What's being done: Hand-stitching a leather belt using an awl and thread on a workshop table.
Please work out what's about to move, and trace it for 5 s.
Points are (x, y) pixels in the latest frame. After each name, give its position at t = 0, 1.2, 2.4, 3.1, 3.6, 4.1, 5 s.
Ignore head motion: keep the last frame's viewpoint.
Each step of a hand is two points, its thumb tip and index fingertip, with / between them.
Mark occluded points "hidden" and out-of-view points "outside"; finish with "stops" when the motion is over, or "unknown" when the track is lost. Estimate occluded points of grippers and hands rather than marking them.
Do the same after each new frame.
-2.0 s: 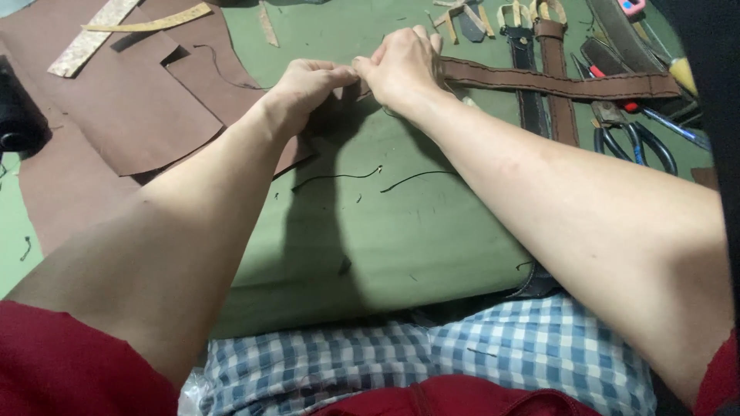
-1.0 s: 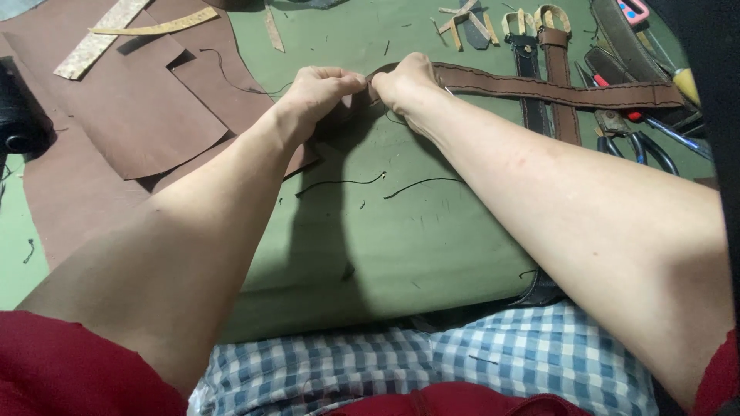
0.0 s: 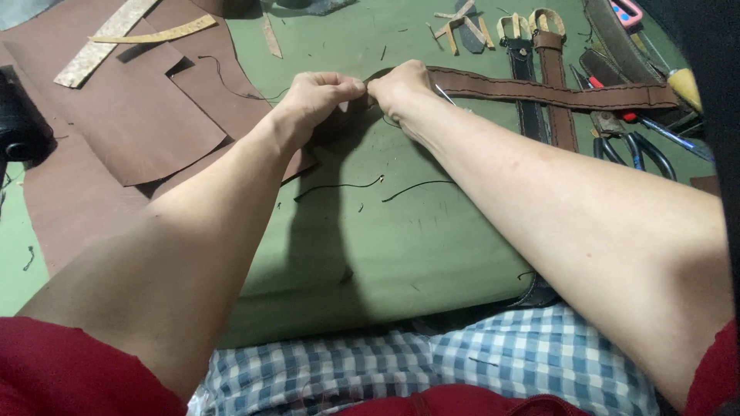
black stitching thread: (247, 96) (246, 94) (247, 94) (246, 94) (238, 88) (307, 103) (280, 86)
left hand: (365, 87)/(360, 96) (358, 84)/(362, 93) (356, 92)/(362, 94) (363, 83)/(357, 96) (356, 82)/(357, 90) (303, 64)/(315, 53) (357, 86)/(360, 101)
right hand: (371, 94)/(387, 97) (403, 90)/(378, 85) (343, 90)/(368, 95) (374, 82)/(375, 80) (377, 90)/(373, 87) (373, 86)/(371, 84) (372, 103)/(382, 98)

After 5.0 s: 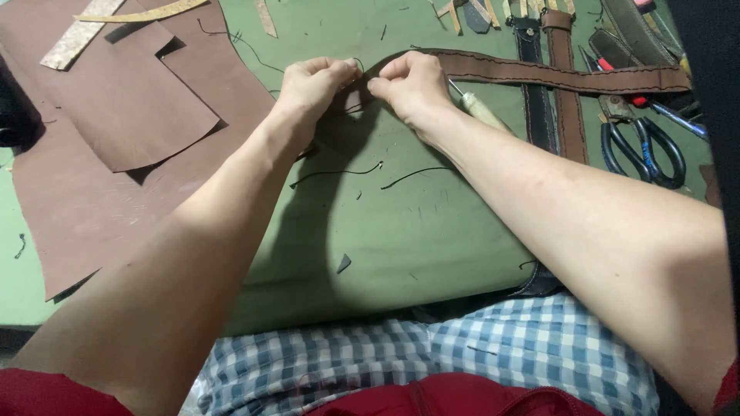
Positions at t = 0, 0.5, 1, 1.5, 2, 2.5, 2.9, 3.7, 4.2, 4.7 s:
brown stitched leather strap: (490, 70) (491, 70) (490, 69) (490, 69) (492, 69) (494, 67) (494, 69) (496, 70) (505, 73) (451, 66)
black stitching thread: (273, 67) (271, 67) (269, 67) (272, 67) (272, 72) (275, 73) (261, 65) (257, 60) (452, 84) (434, 133)
left hand: (355, 67)/(357, 83) (353, 62)/(359, 73) (360, 66)/(362, 64) (355, 82)/(370, 72) (375, 72)/(365, 80) (363, 79)/(360, 86) (356, 81)/(353, 90) (354, 82)/(350, 84) (355, 87)/(351, 95) (353, 83)/(351, 91)
right hand: (370, 86)/(381, 80) (377, 77)/(376, 81) (365, 72)/(378, 69) (371, 77)/(374, 79) (375, 72)/(378, 74) (373, 80)/(373, 80) (382, 87)/(375, 79) (387, 91)/(364, 75) (548, 114)/(543, 93) (462, 94)/(441, 90)

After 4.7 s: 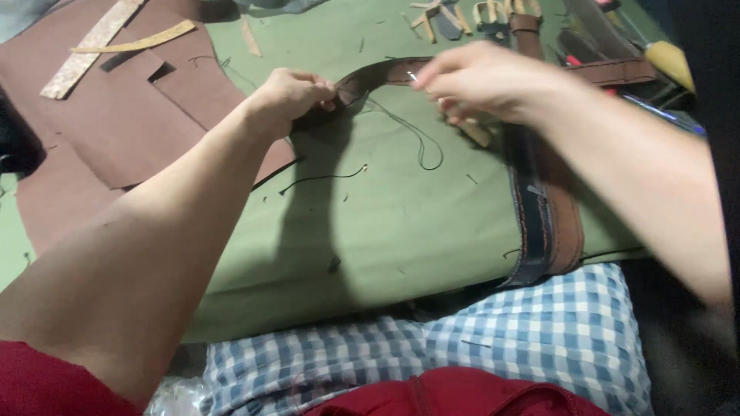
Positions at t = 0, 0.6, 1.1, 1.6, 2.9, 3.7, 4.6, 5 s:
brown stitched leather strap: (425, 69) (459, 70) (467, 73) (460, 70) stops
black stitching thread: (414, 132) (413, 154) (438, 133) (445, 149) (423, 139) (405, 131) (407, 134) (419, 138)
left hand: (334, 91)/(333, 98) (332, 85)/(333, 95) (330, 91)/(330, 99) (329, 86)/(328, 97) (323, 83)/(318, 85) (262, 43)/(253, 53) (223, 51)/(214, 68) (331, 68)/(332, 58)
right hand: (435, 93)/(416, 91) (374, 106)/(372, 82) (546, 185)/(532, 184) (350, 74)/(337, 69) (360, 80)/(356, 78) (352, 65)/(356, 77) (349, 68)/(352, 79) (350, 66)/(349, 78)

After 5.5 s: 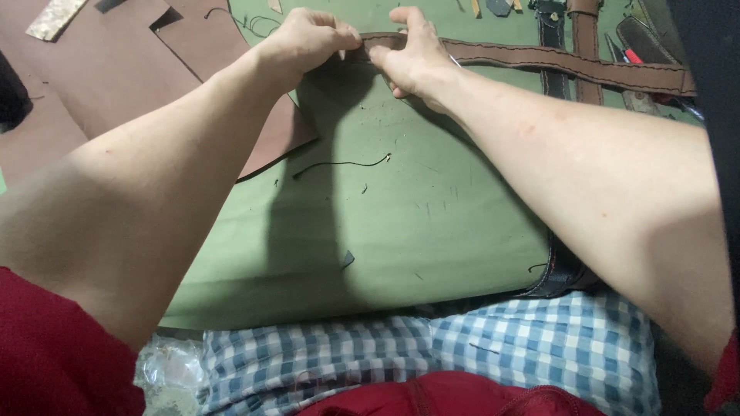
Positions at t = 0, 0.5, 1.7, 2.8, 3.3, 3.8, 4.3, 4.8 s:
brown stitched leather strap: (499, 55) (470, 53) (463, 59) (517, 57) (540, 50) (535, 53) stops
left hand: (360, 39)/(354, 47) (372, 38)/(366, 41) (367, 44)/(362, 49) (377, 57)/(369, 69) (374, 56)/(363, 70) (382, 55)/(378, 63) (388, 51)/(382, 58) (394, 46)/(379, 49)
right hand: (377, 51)/(395, 15) (459, 57)/(466, 41) (469, 47)/(471, 49) (396, 58)/(407, 55) (385, 65)/(398, 58) (389, 65)/(405, 63) (392, 58)/(421, 63) (395, 58)/(421, 63)

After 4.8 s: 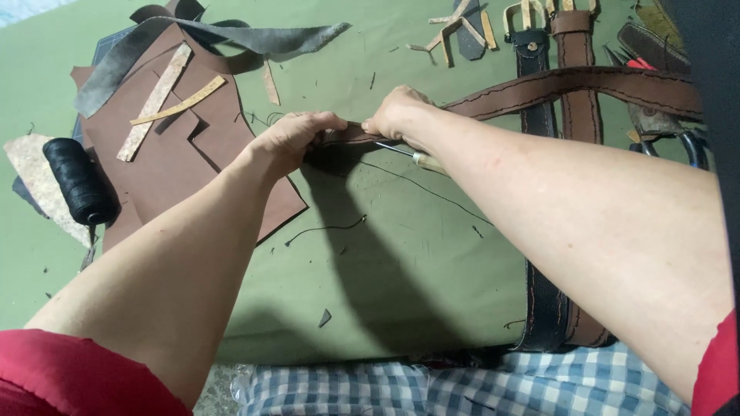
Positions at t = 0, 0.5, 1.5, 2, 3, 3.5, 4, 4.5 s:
brown stitched leather strap: (495, 99) (490, 102) (476, 107) (472, 107) (477, 104) (470, 102) (474, 100) (487, 95)
black stitching thread: (428, 191) (428, 191) (428, 191) (428, 191) (419, 184) (411, 186) (416, 184) (396, 187)
left hand: (346, 124)/(333, 130) (343, 129)/(340, 131) (339, 130)/(325, 140) (333, 134)/(326, 140) (321, 136)/(320, 140) (333, 151)/(313, 152) (321, 145)/(320, 145) (298, 161)/(289, 162)
right hand: (359, 126)/(390, 123) (358, 128)/(395, 116) (356, 135)/(369, 135) (350, 135)/(360, 129) (350, 141)/(358, 132) (360, 136)/(361, 131) (351, 139)/(359, 132) (369, 127)/(367, 127)

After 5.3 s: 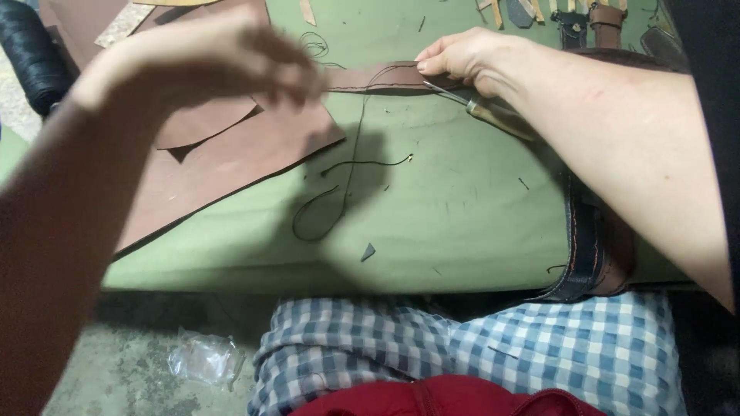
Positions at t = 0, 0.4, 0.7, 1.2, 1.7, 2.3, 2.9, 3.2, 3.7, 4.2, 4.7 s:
brown stitched leather strap: (567, 55) (555, 55) (554, 55) (555, 57) (553, 59) (550, 53) (521, 66) (505, 69) (496, 69) (491, 69) (528, 68)
black stitching thread: (354, 156) (348, 163) (347, 162) (347, 157) (349, 158) (350, 157) (350, 156) (354, 156) (369, 169) (416, 162) (416, 162)
wooden-handled awl: (486, 114) (486, 114) (486, 114) (486, 114) (486, 114) (486, 114) (486, 114) (486, 114) (486, 114) (471, 109) (448, 99)
left hand: (313, 94)/(320, 94) (377, 61)/(376, 67) (371, 57)/(369, 68) (350, 26)/(339, 36) (321, 10)/(330, 16) (385, 66)/(377, 69) (380, 69)/(373, 68) (379, 72)/(369, 71) (383, 67)/(374, 68) (380, 71)/(371, 71) (393, 75)/(377, 70)
right hand: (419, 69)/(419, 62) (416, 68)/(414, 64) (416, 71)/(414, 66) (418, 72)/(417, 67) (419, 74)/(417, 69) (418, 68)/(416, 64) (384, 93)/(383, 107) (370, 100)/(376, 94) (402, 118)/(406, 112) (466, 115)/(472, 105) (441, 72)/(422, 77)

